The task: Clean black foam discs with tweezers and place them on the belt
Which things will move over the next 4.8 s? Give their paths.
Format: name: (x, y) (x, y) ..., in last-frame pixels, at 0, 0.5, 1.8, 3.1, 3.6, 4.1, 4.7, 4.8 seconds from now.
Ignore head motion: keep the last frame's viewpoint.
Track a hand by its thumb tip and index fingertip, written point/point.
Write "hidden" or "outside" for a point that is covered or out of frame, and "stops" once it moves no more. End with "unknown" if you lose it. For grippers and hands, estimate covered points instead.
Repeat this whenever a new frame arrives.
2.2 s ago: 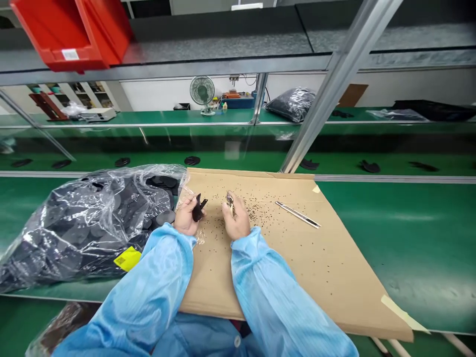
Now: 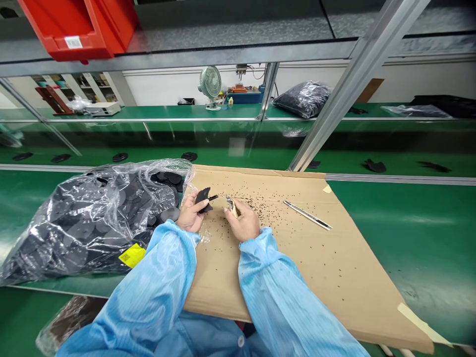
small metal cutters: (231, 205) (231, 207) (216, 219) (255, 201) (228, 191) (198, 182) (236, 200) (235, 200)
black curved piece with tab: (203, 199) (204, 198) (202, 211) (220, 203) hidden hidden (218, 214) (217, 216)
black foam disc: hidden hidden hidden (169, 214) (166, 215) (186, 183) (216, 202) (216, 202)
left hand: (209, 201)/(203, 191) (207, 197)/(202, 190) (208, 199)/(209, 198) (215, 200)/(212, 198) unknown
right hand: (227, 209)/(226, 199) (225, 210)/(225, 199) (220, 223)/(213, 219) (241, 200)/(245, 198) (172, 214)/(173, 206) (187, 183)/(188, 181) (224, 201)/(227, 200) (223, 202)/(227, 199)

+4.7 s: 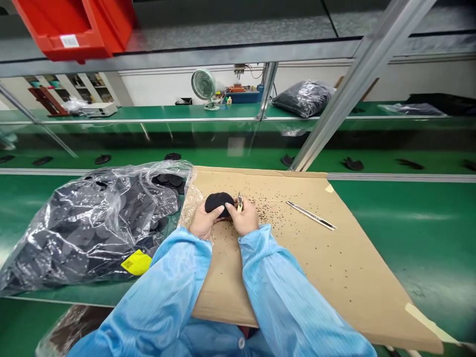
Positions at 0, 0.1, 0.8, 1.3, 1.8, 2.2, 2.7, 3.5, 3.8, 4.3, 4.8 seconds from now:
small metal cutters: (239, 202) (238, 202) (242, 202) (234, 208) (238, 207) (251, 204) (321, 204) (306, 203) (294, 203) (243, 214) (243, 213)
black curved piece with tab: (221, 216) (219, 218) (220, 216) (215, 205) (213, 204) (202, 166) stops
black curved piece with tab: (287, 161) (287, 161) (287, 161) (287, 161) (287, 161) (287, 161) (287, 161) (252, 185) (236, 196) (222, 205) (223, 205)
black foam disc: (219, 204) (218, 205) (218, 206) (214, 204) (213, 203) (202, 166) stops
left hand: (225, 207)/(221, 197) (225, 206)/(220, 198) (226, 209)/(226, 202) (217, 202)/(218, 202) (217, 204)/(216, 198) (212, 167)/(208, 160) (261, 163)/(257, 157) unknown
right hand: (227, 203)/(231, 202) (226, 204)/(230, 201) (224, 207)/(230, 201) (224, 208)/(222, 204) (228, 206)/(228, 201) (243, 200)/(244, 197) (304, 195)/(305, 192) (300, 199)/(298, 196) (284, 199)/(282, 194) (244, 217)/(240, 209) (245, 217)/(240, 209)

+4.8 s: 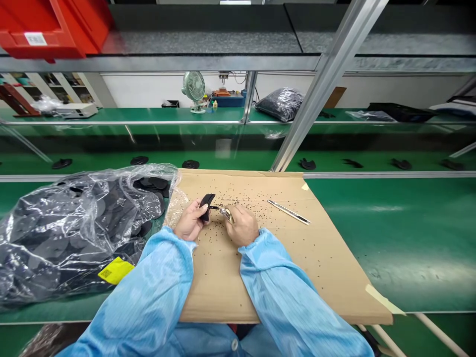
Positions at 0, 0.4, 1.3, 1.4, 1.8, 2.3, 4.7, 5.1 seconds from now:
small metal cutters: (226, 213) (227, 214) (227, 212) (229, 213) (225, 216) (214, 223) (161, 200) (209, 177)
left hand: (209, 206)/(208, 201) (210, 206)/(207, 201) (209, 204)/(204, 198) (208, 205)/(202, 196) (202, 199)/(199, 197) (207, 202)/(207, 205) unknown
right hand: (228, 216)/(223, 209) (230, 216)/(225, 212) (232, 217)/(228, 215) (232, 217)/(227, 214) (228, 219)/(222, 212) (219, 227)/(214, 221) (158, 210)/(158, 197) (194, 184)/(195, 175)

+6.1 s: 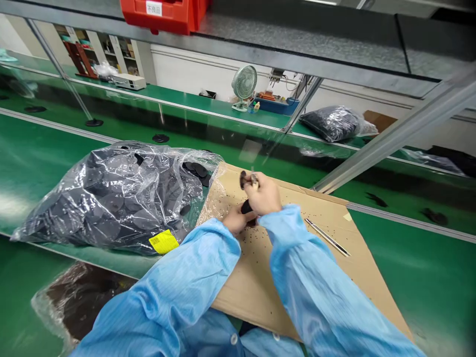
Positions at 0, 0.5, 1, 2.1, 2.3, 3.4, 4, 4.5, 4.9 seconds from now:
small metal cutters: (254, 180) (279, 222) (281, 217) (278, 218) (279, 218) (273, 226) (275, 227) (281, 225) (289, 224)
black curved piece with tab: (251, 220) (242, 220) (235, 219) (234, 221) (234, 221) (237, 211) (234, 210) (222, 166) (215, 157)
black foam disc: (243, 179) (261, 213) (257, 210) (245, 211) (243, 211) (240, 212) (237, 211) (223, 166) (215, 157)
left hand: (260, 207)/(257, 208) (261, 212)/(253, 204) (262, 213)/(255, 202) (264, 219)/(261, 209) (266, 220)/(262, 212) (257, 215)/(257, 213) (259, 216)/(258, 204) (245, 174)/(243, 165) (273, 170)/(269, 161)
right hand: (246, 187)/(243, 182) (270, 212)/(264, 212) (270, 214)/(270, 218) (265, 216)/(263, 212) (264, 216)/(264, 212) (266, 220)/(262, 217) (266, 221)/(264, 217) (276, 218)/(274, 214) (287, 216)/(282, 215)

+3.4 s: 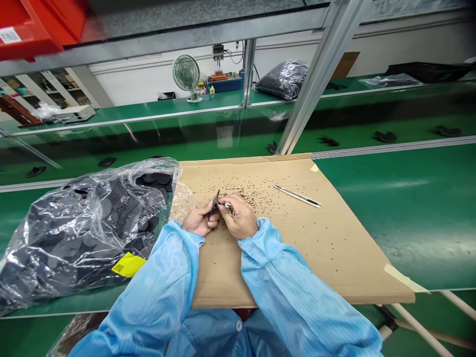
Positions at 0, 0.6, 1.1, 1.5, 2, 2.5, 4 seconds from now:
small metal cutters: (229, 208) (229, 209) (238, 204) (248, 199) (247, 202) hidden (217, 207)
black curved piece with tab: (215, 203) (212, 203) (189, 165) (177, 159) stops
black curved piece with tab: (272, 148) (272, 148) (272, 148) (272, 148) (276, 141) (226, 165) (198, 203)
black foam disc: (215, 203) (212, 203) (190, 165) (181, 159) stops
left hand: (215, 203)/(218, 200) (214, 203)/(218, 191) (199, 167)/(195, 159) (232, 151)/(226, 144) (271, 149)/(267, 141) (222, 160)/(218, 159) (200, 192)/(200, 190)
right hand: (221, 205)/(217, 204) (219, 207)/(216, 203) (230, 199)/(228, 197) (243, 193)/(240, 193) (240, 197)/(239, 194) unknown

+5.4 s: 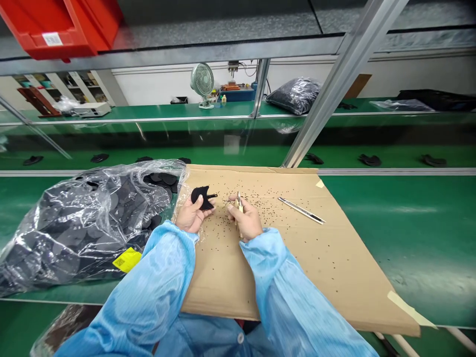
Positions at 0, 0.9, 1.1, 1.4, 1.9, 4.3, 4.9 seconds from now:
small metal cutters: (239, 203) (216, 219) (213, 220) (214, 220) (213, 222) (212, 184) (244, 202)
black curved piece with tab: (202, 197) (202, 210) (204, 211) (204, 211) (205, 214) (201, 208) (195, 194)
black foam disc: hidden hidden hidden hidden hidden (196, 185) (230, 200)
black foam disc: hidden hidden hidden hidden hidden (190, 187) (211, 219)
left hand: (205, 196)/(203, 190) (206, 197)/(209, 199) (209, 198)/(210, 200) (210, 198)/(211, 200) (210, 198)/(210, 202) (207, 195)/(208, 196) (202, 192)/(201, 192)
right hand: (229, 205)/(229, 199) (214, 223)/(210, 213) (215, 223)/(210, 215) (217, 225)/(211, 216) (221, 225)/(214, 220) (195, 191)/(201, 189) (229, 205)/(232, 202)

